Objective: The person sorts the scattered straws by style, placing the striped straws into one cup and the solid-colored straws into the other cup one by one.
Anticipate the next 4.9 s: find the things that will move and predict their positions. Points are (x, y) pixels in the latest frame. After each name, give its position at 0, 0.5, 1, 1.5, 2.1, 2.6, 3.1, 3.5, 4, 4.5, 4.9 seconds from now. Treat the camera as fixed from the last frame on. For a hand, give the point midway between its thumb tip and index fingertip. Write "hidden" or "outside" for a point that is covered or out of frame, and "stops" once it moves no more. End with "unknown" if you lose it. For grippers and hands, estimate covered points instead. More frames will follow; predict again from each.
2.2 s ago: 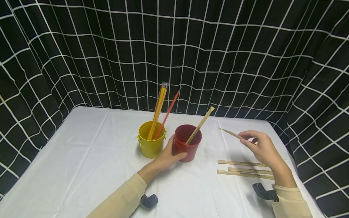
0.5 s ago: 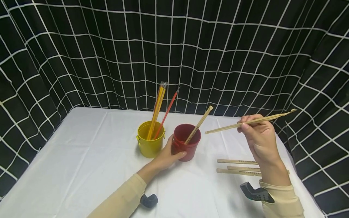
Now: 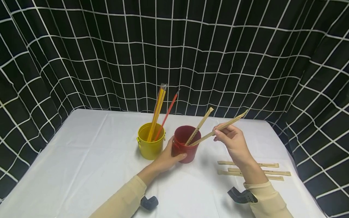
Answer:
paper-wrapped straw: (217, 131) (210, 134) (205, 135) stops
paper-wrapped straw: (248, 164) (248, 164) (248, 164) (248, 164) (248, 164) (248, 164) (247, 163) (245, 159) (249, 145) (257, 133) (259, 130)
right hand: (218, 129) (209, 133) (209, 135) (217, 134) (231, 137) (239, 152) (242, 159) (241, 155) (245, 139) (255, 127) (255, 127)

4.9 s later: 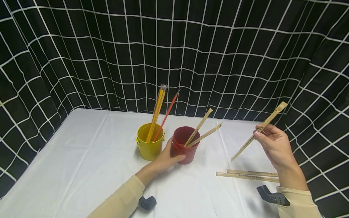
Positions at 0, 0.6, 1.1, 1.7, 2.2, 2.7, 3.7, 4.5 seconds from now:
paper-wrapped straw: (258, 132) (255, 130) (243, 121) (221, 126) (211, 128) (205, 133) stops
right hand: (254, 129) (252, 127) (239, 120) (221, 124) (211, 128) (209, 130) (205, 133) (228, 136)

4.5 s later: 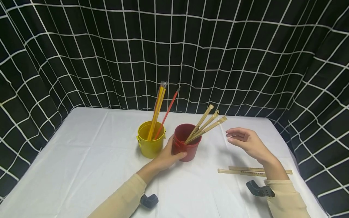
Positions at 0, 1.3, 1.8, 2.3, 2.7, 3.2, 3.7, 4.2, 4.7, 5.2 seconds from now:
paper-wrapped straw: (260, 170) (260, 171) (258, 166) (260, 152) (269, 141) (273, 135) (271, 136) (271, 136) (266, 128) (252, 120)
right hand: (229, 134) (253, 164) (252, 161) (255, 145) (265, 137) (270, 132) (267, 133) (265, 133) (260, 127) (248, 119)

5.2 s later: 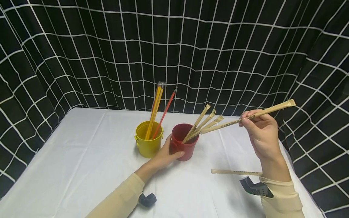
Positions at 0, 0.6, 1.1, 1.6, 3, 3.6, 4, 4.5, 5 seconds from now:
paper-wrapped straw: (246, 119) (233, 122) (225, 123) (220, 123) (204, 131) stops
right hand: (243, 118) (231, 121) (225, 122) (221, 122) (204, 132) (205, 133) (212, 131) (221, 136) (229, 147)

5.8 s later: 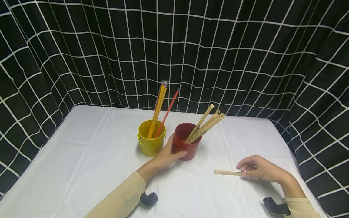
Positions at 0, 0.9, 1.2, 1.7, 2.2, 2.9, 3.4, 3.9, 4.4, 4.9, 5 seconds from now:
paper-wrapped straw: (246, 174) (247, 165) (248, 157) (252, 151) (253, 148) (257, 136) (248, 122) (241, 121) (237, 121) (221, 125) (218, 127)
right hand: (241, 166) (242, 158) (245, 148) (251, 144) (252, 142) (255, 135) (246, 122) (239, 120) (236, 121) (222, 124) (219, 126)

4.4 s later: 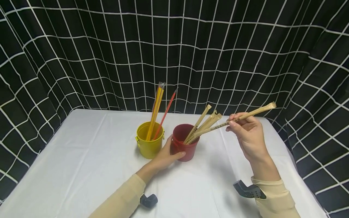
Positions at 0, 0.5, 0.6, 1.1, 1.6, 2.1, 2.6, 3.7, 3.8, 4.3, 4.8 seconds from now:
paper-wrapped straw: (233, 121) (218, 126) (215, 127) (209, 128) (205, 132) stops
right hand: (232, 121) (219, 124) (216, 126) (208, 130) (203, 133) (207, 130) (212, 129) (220, 129) (221, 129) (227, 127) (230, 124)

